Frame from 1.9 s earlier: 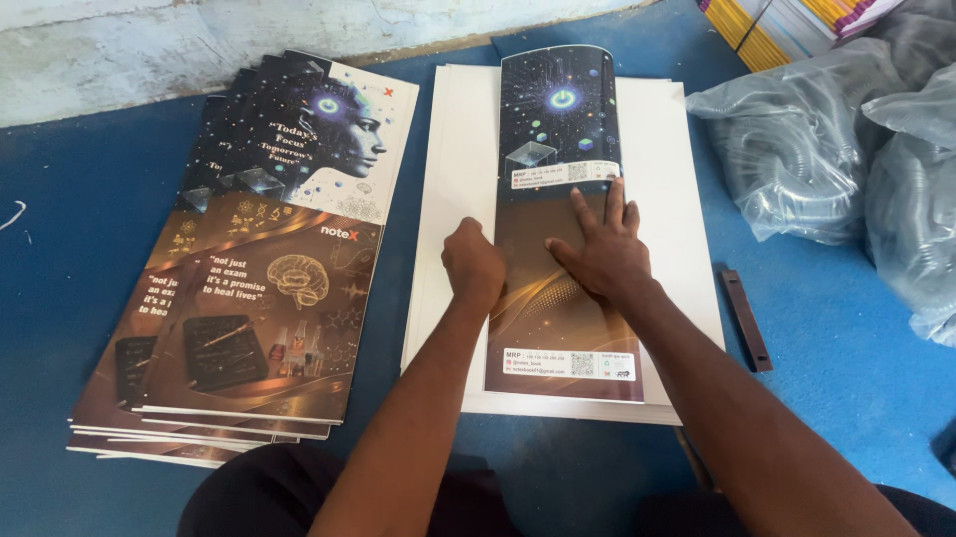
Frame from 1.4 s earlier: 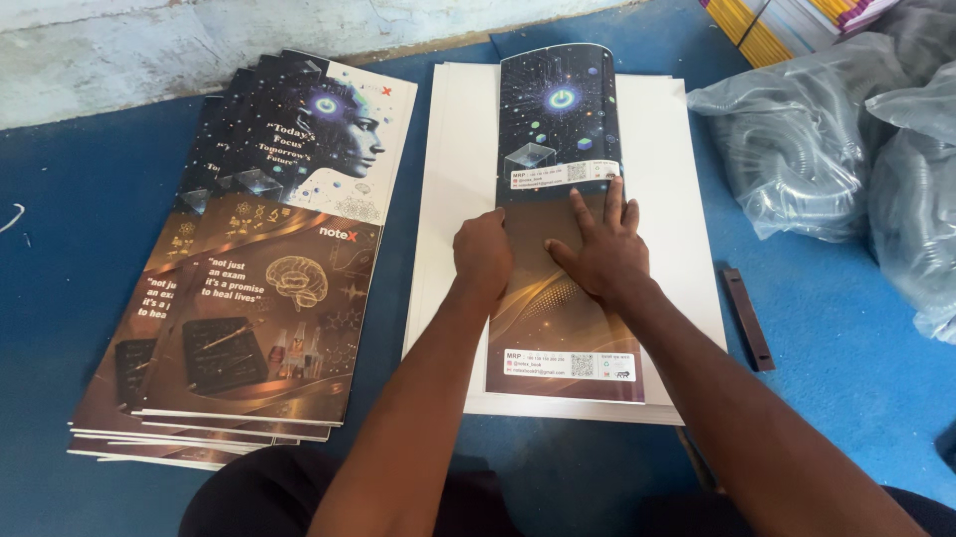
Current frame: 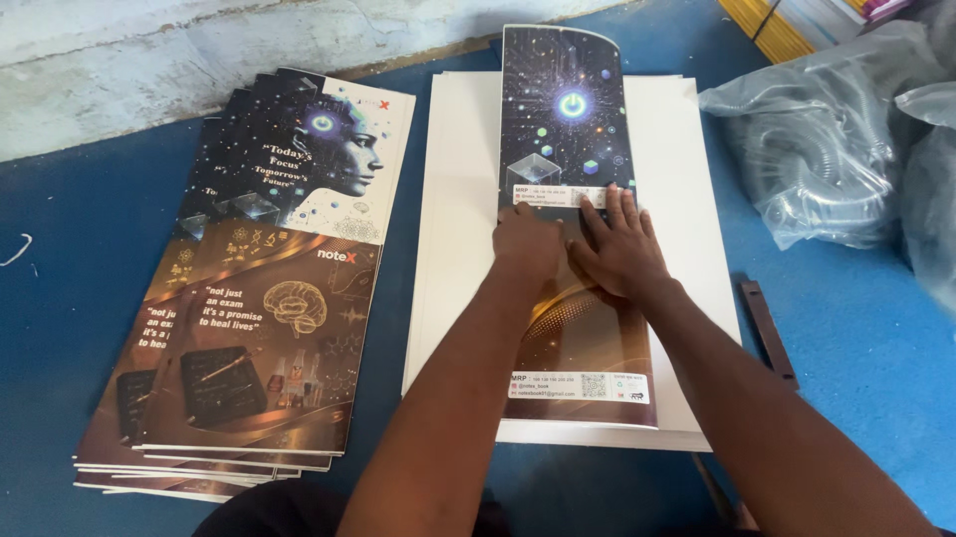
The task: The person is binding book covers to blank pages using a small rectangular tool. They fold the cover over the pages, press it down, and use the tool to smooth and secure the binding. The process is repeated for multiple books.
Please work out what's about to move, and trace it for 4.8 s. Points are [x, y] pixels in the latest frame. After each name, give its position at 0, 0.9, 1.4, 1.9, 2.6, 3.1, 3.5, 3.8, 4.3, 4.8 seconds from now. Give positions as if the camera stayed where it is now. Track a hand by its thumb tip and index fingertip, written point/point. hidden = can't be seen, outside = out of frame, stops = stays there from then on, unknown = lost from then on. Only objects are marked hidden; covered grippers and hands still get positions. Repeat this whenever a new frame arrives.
printed glossy book cover: [572, 231] [563, 227] [560, 223] [561, 222] [559, 221] [559, 224] [563, 219] [560, 218] stops
dark brown rectangular creasing tool: [768, 334] [768, 334] [780, 331] [718, 264] [619, 243] [619, 170] [620, 125] [616, 88] [610, 82] [615, 125]
left hand: [562, 241]/[550, 228] [558, 263]/[548, 222] [556, 269]/[545, 210] [556, 268]/[547, 206] [535, 269]/[546, 209] [540, 245]/[545, 208] [543, 250]/[548, 207] [545, 251]/[549, 206] [541, 250]/[543, 206] [543, 269]/[534, 199]
right hand: [572, 241]/[587, 195] [728, 272]/[743, 238] [777, 345]/[791, 305] [717, 279]/[726, 229] [643, 264]/[604, 240] [638, 191]/[606, 169] [636, 148]/[610, 125] [624, 115]/[610, 92] [625, 94]/[609, 83] [633, 138]/[612, 125]

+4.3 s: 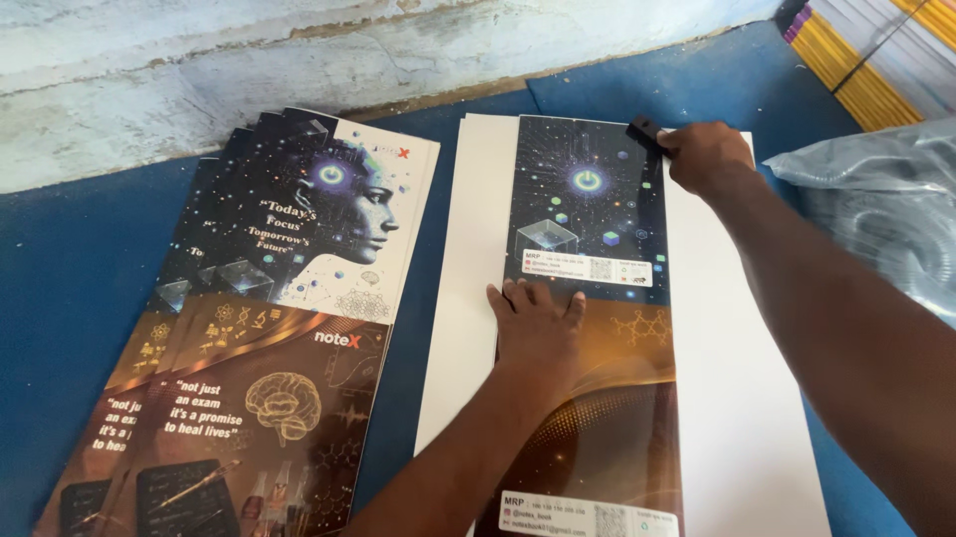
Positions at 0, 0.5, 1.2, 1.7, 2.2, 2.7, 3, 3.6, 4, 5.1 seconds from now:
dark brown rectangular creasing tool: [665, 146] [668, 203] [664, 301] [665, 322] [663, 307] [679, 374] [678, 412] [672, 529] outside [856, 435]
left hand: [570, 348]/[575, 291] [572, 367]/[565, 280] [577, 367]/[558, 279] [556, 368]/[554, 292] [560, 368]/[556, 281] [562, 365]/[554, 278] [560, 367]/[553, 279] [554, 364]/[550, 279] [551, 364]/[550, 279] [540, 385]/[544, 297]
right hand: [678, 153]/[659, 138] [688, 211]/[662, 192] [687, 310]/[655, 288] [691, 337]/[653, 309] [687, 321]/[652, 293] [714, 385]/[667, 355] [715, 431]/[666, 395] outside/[661, 508] outside [864, 451]/[857, 422]

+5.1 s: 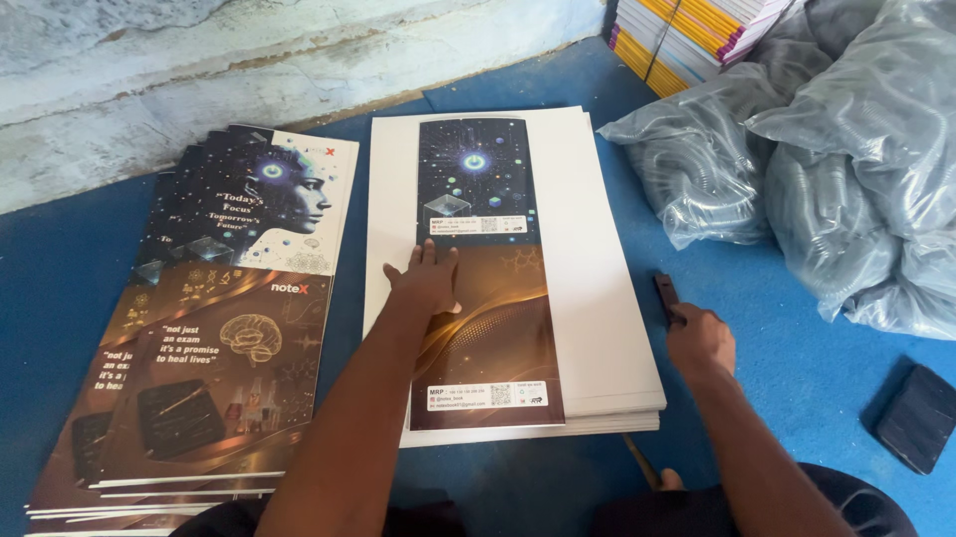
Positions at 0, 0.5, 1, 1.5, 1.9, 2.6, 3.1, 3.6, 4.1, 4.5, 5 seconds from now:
printed glossy book cover: [482, 257] [484, 258] [486, 263] [485, 253] [442, 221] [250, 276] stops
dark brown rectangular creasing tool: [674, 310] [675, 336] stops
left hand: [456, 313]/[453, 249] [452, 302]/[457, 275] [505, 288]/[488, 295] [546, 277]/[513, 233] [456, 249]/[453, 183] [195, 279]/[185, 228] [207, 324]/[184, 288] [204, 339]/[179, 311] [361, 316]/[350, 293] [383, 333]/[365, 315] [384, 333]/[373, 313]
right hand: [678, 318]/[675, 303] [569, 325]/[583, 310] [549, 338]/[539, 323] [570, 322]/[548, 297] [562, 319]/[559, 308] [558, 325]/[559, 313] [559, 333]/[553, 316] [570, 337]/[571, 316] [609, 325]/[651, 305] [621, 322]/[652, 312] [638, 321]/[659, 305]

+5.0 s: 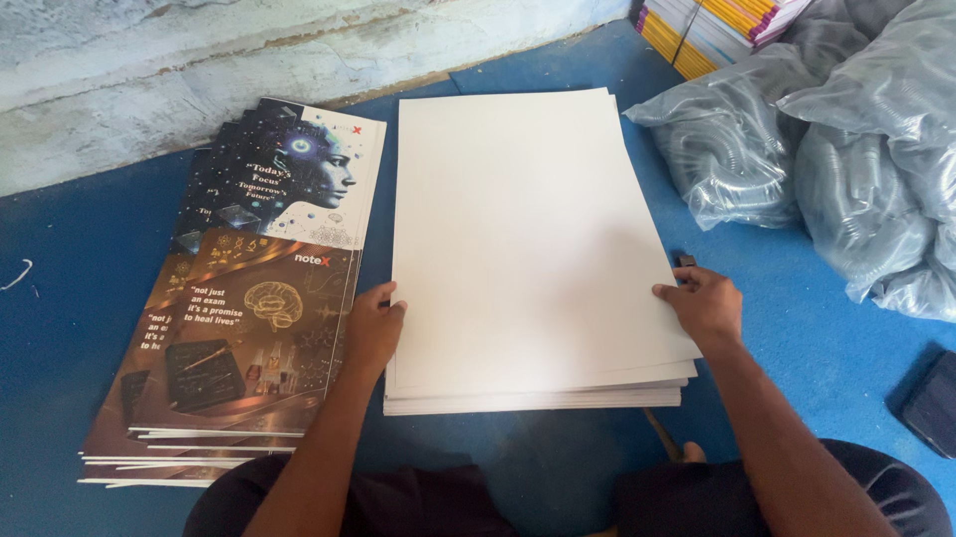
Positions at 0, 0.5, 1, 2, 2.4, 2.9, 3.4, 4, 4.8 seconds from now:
printed glossy book cover: [523, 233] [521, 229] [519, 229] [572, 235] [565, 235] [563, 212] [537, 213] [532, 211] [531, 222]
left hand: [402, 303]/[392, 285] [388, 295]/[376, 278] [383, 286]/[374, 275] [462, 283]/[450, 269] [468, 289]/[456, 268] [470, 293]/[463, 283] [471, 285]/[480, 277] [490, 259]/[475, 276] [479, 267]/[459, 265]
right hand: [654, 294]/[677, 279] [651, 276]/[668, 269] [671, 265]/[668, 255] [689, 234]/[695, 231] [607, 263]/[630, 233] [531, 280]/[523, 258] [517, 294]/[501, 277] [520, 270]/[512, 241] [529, 234]/[553, 185]

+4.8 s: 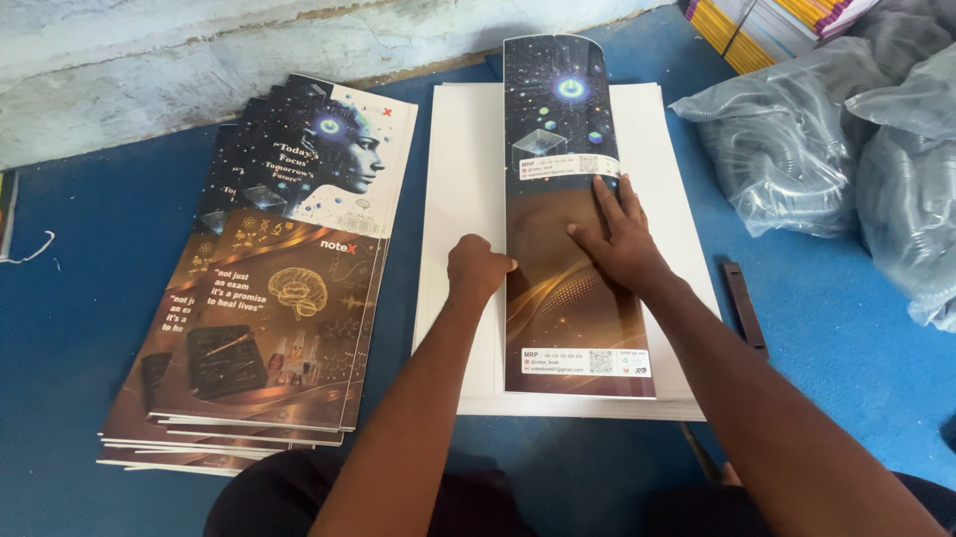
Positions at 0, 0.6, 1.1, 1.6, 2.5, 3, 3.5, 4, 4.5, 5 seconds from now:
printed glossy book cover: [572, 219] [565, 224] [563, 227] [563, 229] [561, 231] [560, 231] [560, 233] [562, 233] [561, 226] [548, 221]
left hand: [512, 263]/[490, 260] [493, 263]/[490, 262] [499, 261]/[488, 258] [490, 262]/[487, 252] [488, 261]/[485, 253] [490, 262]/[487, 253] [507, 255]/[502, 234] [550, 286]/[529, 246] [553, 279]/[543, 230] [535, 292]/[531, 223]
right hand: [572, 232]/[600, 180] [559, 240]/[585, 184] [558, 240]/[586, 189] [556, 243]/[585, 191] [557, 243]/[585, 192] [555, 245]/[583, 194] [555, 246]/[582, 197] [554, 253]/[579, 208] [552, 260]/[576, 212] [657, 259]/[660, 232]

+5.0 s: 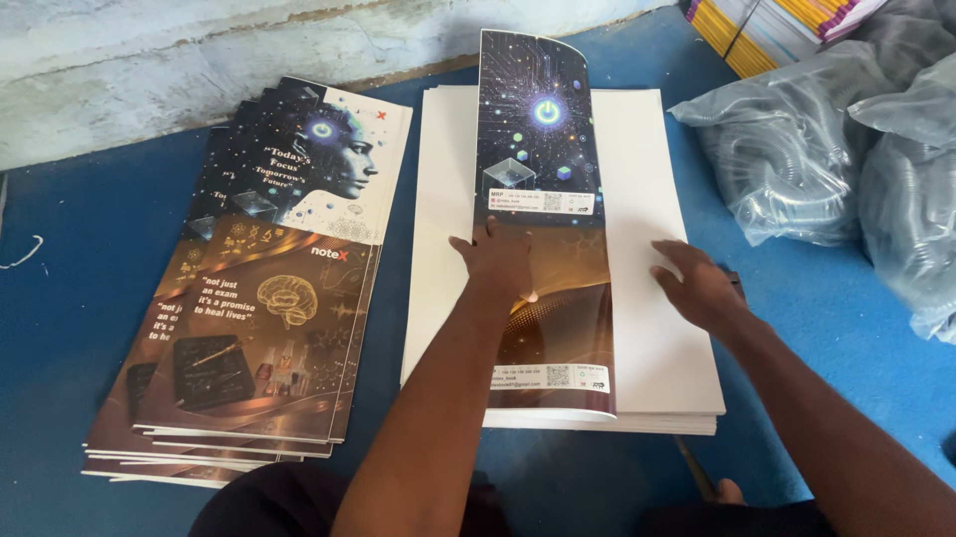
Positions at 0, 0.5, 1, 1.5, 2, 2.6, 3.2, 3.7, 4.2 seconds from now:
dark brown rectangular creasing tool: [736, 288] [745, 319] [684, 258] [589, 270] [597, 223] [586, 127] [578, 81] [580, 81] [587, 138]
right hand: [654, 270]/[657, 242] [725, 320]/[749, 293] [680, 274]/[671, 240] [610, 283]/[578, 273] [624, 254]/[584, 236] [607, 165]/[583, 153] [597, 121]/[581, 112] [616, 123]/[587, 106] [618, 172]/[585, 156]

